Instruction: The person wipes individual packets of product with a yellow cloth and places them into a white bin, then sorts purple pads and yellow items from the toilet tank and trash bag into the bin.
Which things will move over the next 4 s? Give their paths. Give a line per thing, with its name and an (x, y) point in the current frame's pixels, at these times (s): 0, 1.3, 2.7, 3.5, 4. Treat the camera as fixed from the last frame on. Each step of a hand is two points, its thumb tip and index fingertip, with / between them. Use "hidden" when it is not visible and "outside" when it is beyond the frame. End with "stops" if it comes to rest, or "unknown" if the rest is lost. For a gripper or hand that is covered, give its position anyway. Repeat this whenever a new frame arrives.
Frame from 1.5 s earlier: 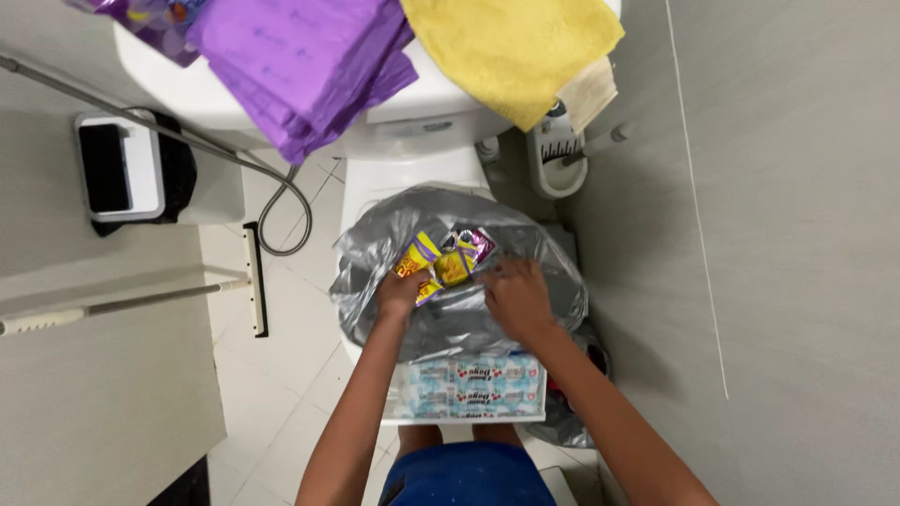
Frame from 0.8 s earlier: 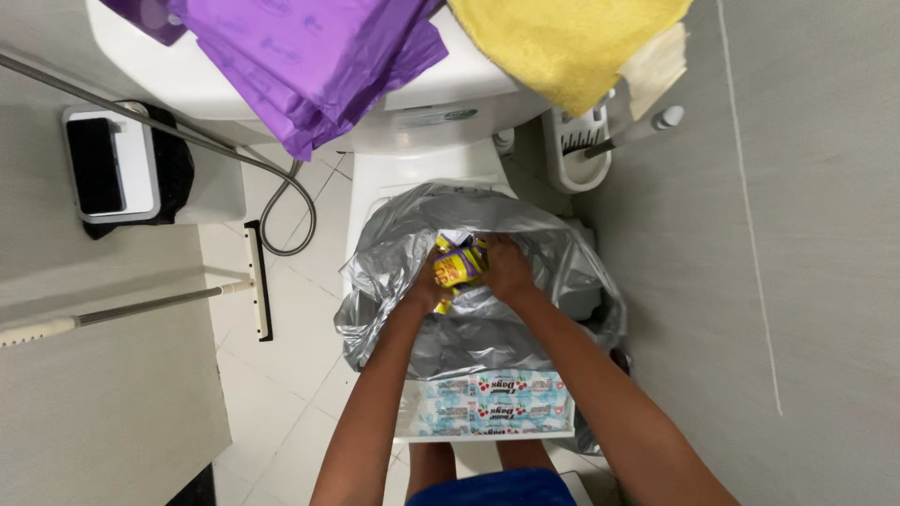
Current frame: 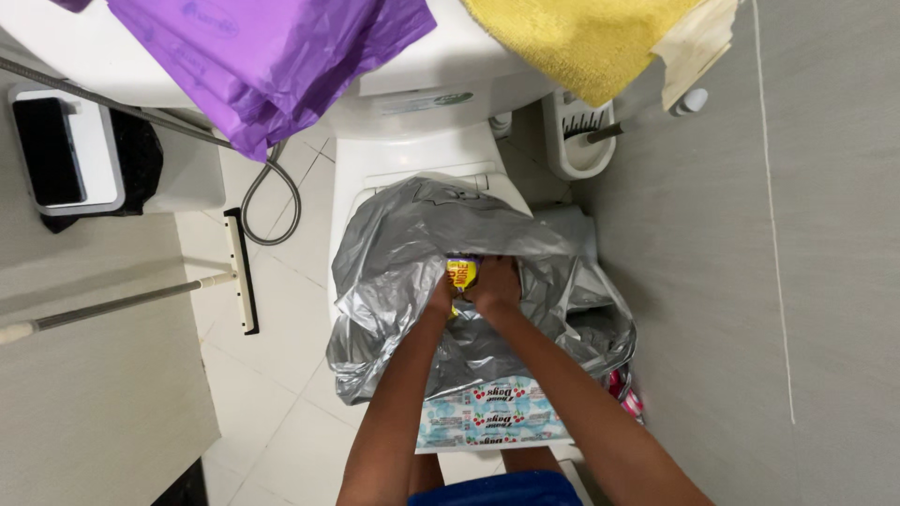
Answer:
bunch of yellow and purple sachets: (463, 275) (511, 302) (550, 254) (373, 144) outside
yellow cloth: (591, 39) (591, 39) (591, 39) outside outside
left hand: (457, 271)/(444, 255) (455, 293)/(464, 275) (593, 290)/(580, 179) (369, 146)/(380, 89) outside
right hand: (463, 295)/(493, 250) (591, 311)/(587, 293) (787, 266)/(705, 148) outside outside

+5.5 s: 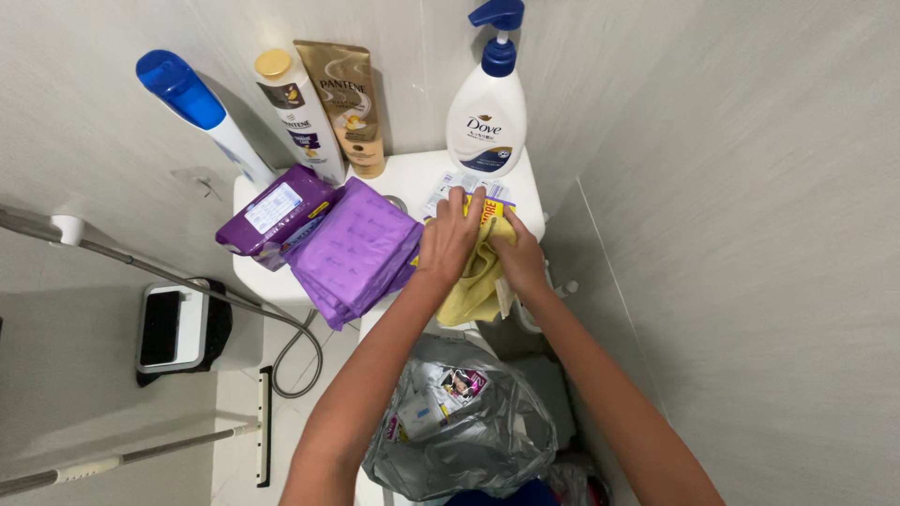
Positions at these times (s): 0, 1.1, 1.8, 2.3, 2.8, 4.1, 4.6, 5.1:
yellow cloth: (475, 278) (506, 363) (409, 458) (369, 471) (342, 490) (375, 355) (360, 317) (345, 254)
purple Charmee pad pack: (276, 214) (276, 214) (276, 214) (276, 214) (276, 214) (282, 213) (271, 218) (221, 263)
stack of purple wrapped pads: (354, 250) (354, 250) (354, 250) (354, 250) (354, 250) (354, 250) (347, 248) (342, 200)
left hand: (466, 219)/(478, 185) (493, 362)/(425, 312) (389, 442)/(393, 409) (346, 440)/(354, 429) (320, 452)/(335, 437) (280, 257)/(219, 210) (258, 268)/(213, 233) (217, 314)/(152, 292)
right hand: (495, 240)/(505, 207) (524, 330)/(508, 301) (443, 452)/(448, 393) (419, 441)/(416, 395) (361, 474)/(371, 430) (387, 348)/(399, 314) (361, 313)/(366, 285) (352, 238)/(360, 214)

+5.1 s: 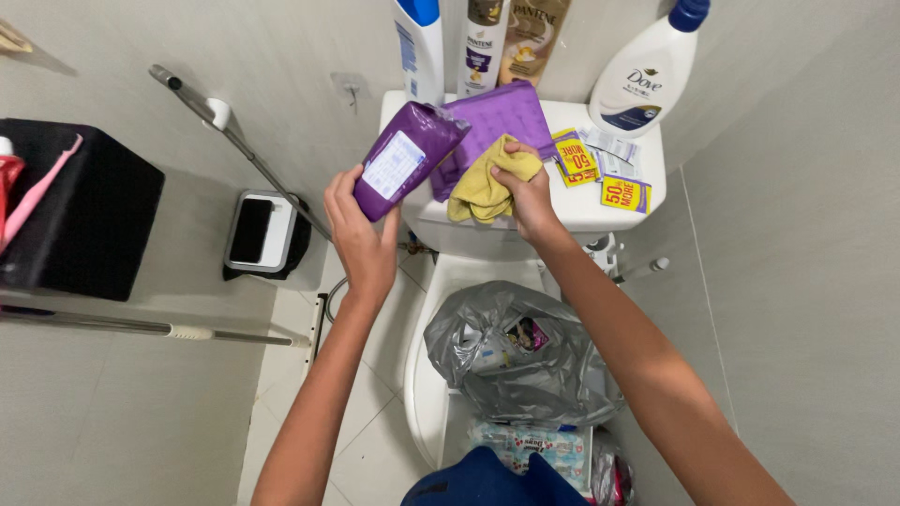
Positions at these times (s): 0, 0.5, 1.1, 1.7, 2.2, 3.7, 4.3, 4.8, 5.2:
yellow cloth: (489, 183) (471, 227) (323, 314) (303, 337) (467, 318) (575, 389) (655, 504) (596, 504) (581, 475)
purple Charmee pad pack: (408, 157) (383, 210) (246, 355) (223, 372) (403, 316) (529, 365) (579, 501) (499, 466) (491, 475)
stack of purple wrapped pads: (492, 132) (490, 157) stops
left hand: (395, 203)/(357, 166) (388, 255)/(335, 233) (269, 389)/(206, 393) (255, 406)/(187, 415) (416, 356)/(364, 336) (521, 403)/(489, 363) outside/(552, 466) (477, 451)/(471, 427) (475, 465)/(466, 445)
right hand: (495, 170)/(507, 148) (472, 227)/(491, 210) (312, 325)/(317, 303) (294, 354)/(295, 333) (457, 331)/(465, 309) (569, 398)/(586, 381) outside/(655, 495) outside/(600, 488) (573, 479)/(581, 458)

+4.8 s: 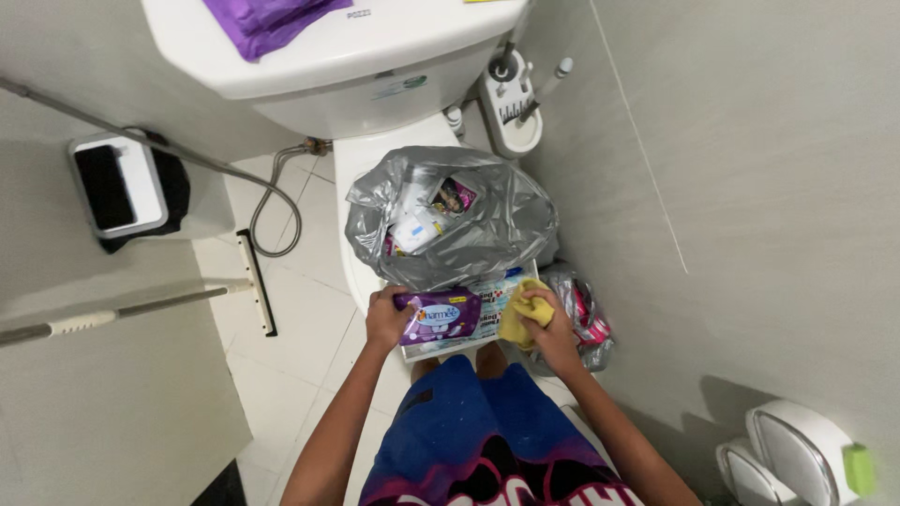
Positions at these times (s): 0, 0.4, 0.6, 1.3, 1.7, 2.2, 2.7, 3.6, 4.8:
yellow cloth: (525, 312) (501, 292) (498, 289) (580, 263) (613, 292) (657, 380) (654, 403) (648, 353) (485, 297)
purple Charmee pad pack: (439, 316) (432, 326) (436, 330) (504, 273) (535, 273) (619, 333) (628, 328) hidden hidden
left hand: (414, 311)/(403, 292) (414, 323)/(402, 310) (415, 326)/(402, 314) (463, 281)/(459, 272) (502, 274)/(496, 265) (605, 320)/(596, 305) (612, 326)/(612, 294) (570, 331)/(569, 316) (445, 294)/(448, 276)
right hand: (519, 317)/(525, 298) (494, 298)/(497, 277) (494, 296)/(494, 275) (577, 262)/(586, 243) (611, 295)/(625, 279) (655, 377)/(672, 370) (651, 400)/(664, 389) (641, 354)/(656, 338) (475, 314)/(479, 281)

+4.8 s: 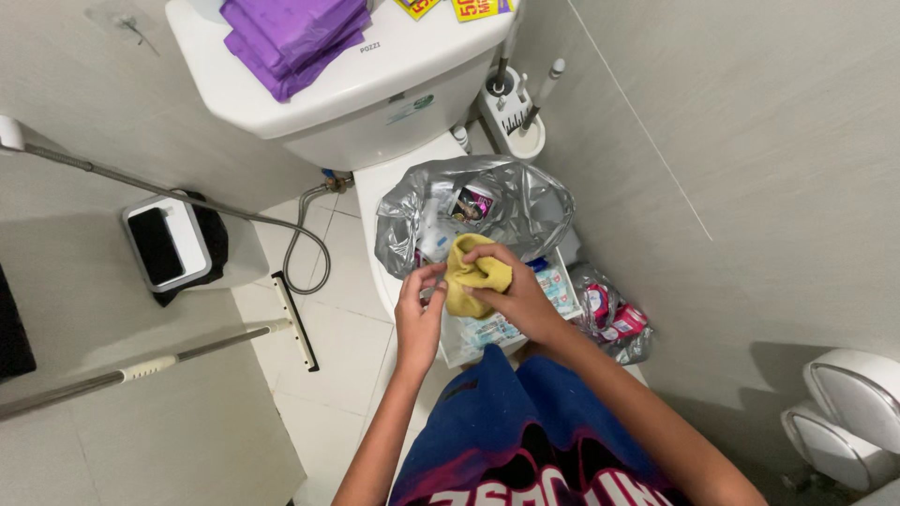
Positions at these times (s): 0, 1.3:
yellow cloth: (475, 275) (533, 256)
right hand: (469, 293)/(468, 262) (537, 248)/(520, 241)

